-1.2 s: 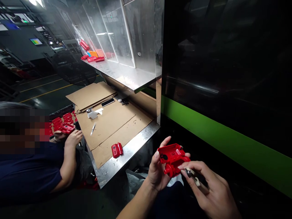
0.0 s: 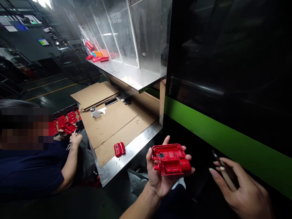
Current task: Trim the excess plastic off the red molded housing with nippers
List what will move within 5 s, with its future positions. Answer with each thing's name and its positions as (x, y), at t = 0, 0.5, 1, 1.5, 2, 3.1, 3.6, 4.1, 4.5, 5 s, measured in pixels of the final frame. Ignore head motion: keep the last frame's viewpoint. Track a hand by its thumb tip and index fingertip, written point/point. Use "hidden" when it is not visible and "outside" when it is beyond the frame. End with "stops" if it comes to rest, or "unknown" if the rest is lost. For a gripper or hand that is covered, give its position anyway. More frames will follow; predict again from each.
red molded plastic housing: (171, 160) (174, 167) (172, 170) (171, 169) (171, 168) (179, 172) (182, 176) (171, 167) (170, 169) (177, 174)
metal nippers with cream handles: (224, 170) (196, 172) (177, 163) (176, 163) (175, 161) (189, 173) (196, 178) (225, 158) (224, 166) (210, 169)
left hand: (151, 147)/(169, 137) (155, 149)/(175, 139) (160, 150)/(181, 149) (158, 150)/(177, 149) (158, 149)/(173, 143) (166, 164)/(181, 149) (181, 184)/(184, 152) (144, 161)/(166, 140) (144, 163)/(167, 141) (149, 165)/(176, 144)
right hand: (213, 172)/(218, 161) (197, 174)/(194, 153) (178, 163)/(174, 147) (178, 161)/(173, 149) (178, 158)/(173, 149) (182, 172)/(186, 166) (185, 178)/(185, 175) (225, 162)/(227, 154) (214, 164)/(220, 158) unknown

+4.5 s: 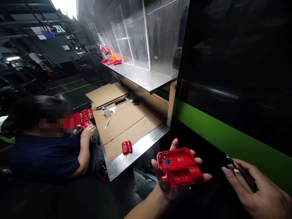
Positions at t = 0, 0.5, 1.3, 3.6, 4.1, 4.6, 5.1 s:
red molded plastic housing: (179, 168) (186, 173) (181, 178) hidden (177, 182) (177, 182) (181, 185)
metal nippers with cream handles: (237, 172) (221, 172) (188, 173) (180, 175) (181, 175) (181, 175) (182, 171)
left hand: (154, 159)/(176, 141) (159, 161)/(185, 144) (162, 164)/(189, 148) unknown

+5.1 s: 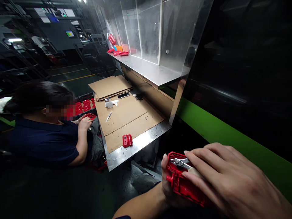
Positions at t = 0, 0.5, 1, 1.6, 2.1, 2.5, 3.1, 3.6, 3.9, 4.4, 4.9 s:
red molded plastic housing: (185, 179) (188, 181) (195, 185) (203, 189) (202, 184) (201, 182) (200, 183) (201, 185) (203, 186) (205, 187) (206, 190)
metal nippers with cream handles: (188, 167) (189, 167) (199, 168) (206, 166) (205, 168) (204, 166) (202, 164) (201, 162) (203, 163) (206, 164) (207, 165)
left hand: (164, 157)/(209, 164) (165, 155)/(204, 155) unknown
right hand: (191, 170)/(186, 158) (194, 168)/(186, 157) (207, 172)/(199, 152) (205, 168)/(195, 155) (207, 170)/(198, 153) (207, 171)/(197, 153) (206, 166)/(196, 151) (206, 164)/(199, 155) (209, 163)/(200, 154) (220, 170)/(205, 153) (220, 165)/(207, 157)

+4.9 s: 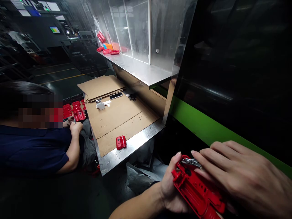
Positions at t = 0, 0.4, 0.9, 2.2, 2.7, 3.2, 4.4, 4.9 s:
red molded plastic housing: (197, 188) (197, 187) (197, 187) (203, 199) (198, 195) (201, 196) (185, 166) (191, 180)
metal nippers with cream handles: (197, 164) (196, 164) (194, 163) (204, 171) hidden hidden hidden (197, 164)
left hand: (175, 154)/(215, 187) (173, 154)/(219, 189) (174, 153)/(218, 191) (182, 164)/(222, 208) (177, 158)/(214, 200) (177, 159)/(217, 199) (188, 162)/(195, 151) (169, 146)/(216, 164)
right hand: (209, 164)/(197, 156) (206, 162)/(196, 155) (218, 174)/(198, 161) (204, 170)/(198, 160) unknown

